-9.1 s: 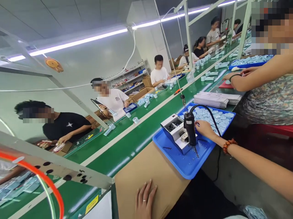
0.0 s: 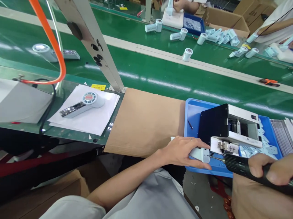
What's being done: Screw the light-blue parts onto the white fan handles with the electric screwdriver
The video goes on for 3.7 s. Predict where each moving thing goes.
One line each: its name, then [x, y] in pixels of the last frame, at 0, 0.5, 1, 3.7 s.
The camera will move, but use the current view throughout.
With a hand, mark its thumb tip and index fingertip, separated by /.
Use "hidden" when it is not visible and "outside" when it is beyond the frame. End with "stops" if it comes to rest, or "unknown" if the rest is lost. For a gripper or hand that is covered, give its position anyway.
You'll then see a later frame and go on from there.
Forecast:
white handheld fan: [190, 151] [192, 150] [201, 153] [191, 86]
left hand: [213, 172]/[208, 147] [210, 168]/[207, 146] [204, 164]/[200, 144] unknown

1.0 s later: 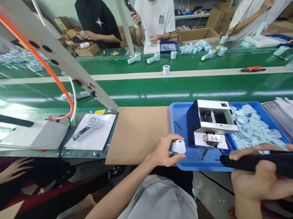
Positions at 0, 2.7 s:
white handheld fan: [176, 147] [160, 94]

